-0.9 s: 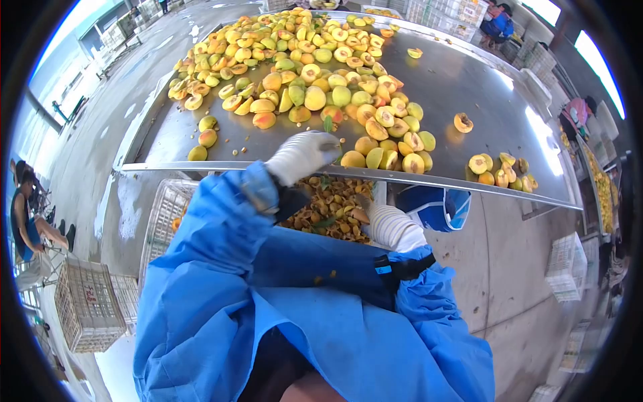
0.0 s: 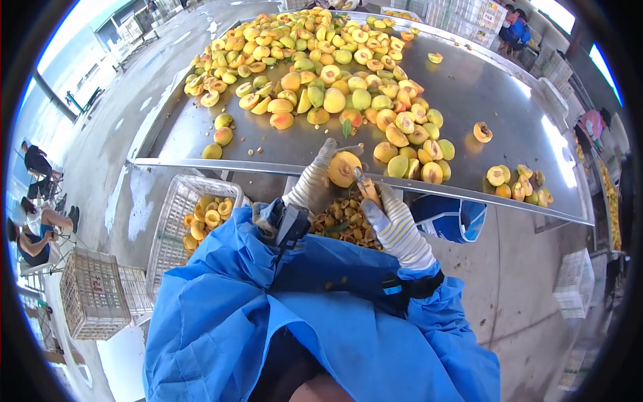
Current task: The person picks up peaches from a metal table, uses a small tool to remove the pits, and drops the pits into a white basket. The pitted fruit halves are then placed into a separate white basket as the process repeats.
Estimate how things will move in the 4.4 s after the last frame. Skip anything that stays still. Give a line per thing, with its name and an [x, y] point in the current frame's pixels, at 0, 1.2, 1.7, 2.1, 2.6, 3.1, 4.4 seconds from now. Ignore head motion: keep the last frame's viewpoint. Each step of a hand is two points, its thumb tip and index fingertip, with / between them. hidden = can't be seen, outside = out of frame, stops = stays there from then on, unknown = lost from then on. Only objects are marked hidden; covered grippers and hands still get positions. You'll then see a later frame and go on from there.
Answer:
small pitting tool with wooden handle: [367, 188] [353, 193] hidden hidden hidden [339, 210] [394, 193]
yellow peach half: [344, 169] [344, 175] hidden hidden hidden [336, 183] [340, 181]
left hand: [327, 139]/[355, 148] [332, 147]/[353, 171] [356, 153]/[360, 148] [347, 157]/[358, 160] [344, 166]/[350, 177] [341, 163]/[350, 176] [352, 189]/[350, 176]
right hand: [365, 205]/[369, 186] [350, 206]/[361, 192] [362, 198]/[356, 183] [336, 215]/[334, 198] [360, 208]/[360, 191] [341, 206]/[339, 225] [401, 179]/[384, 200]

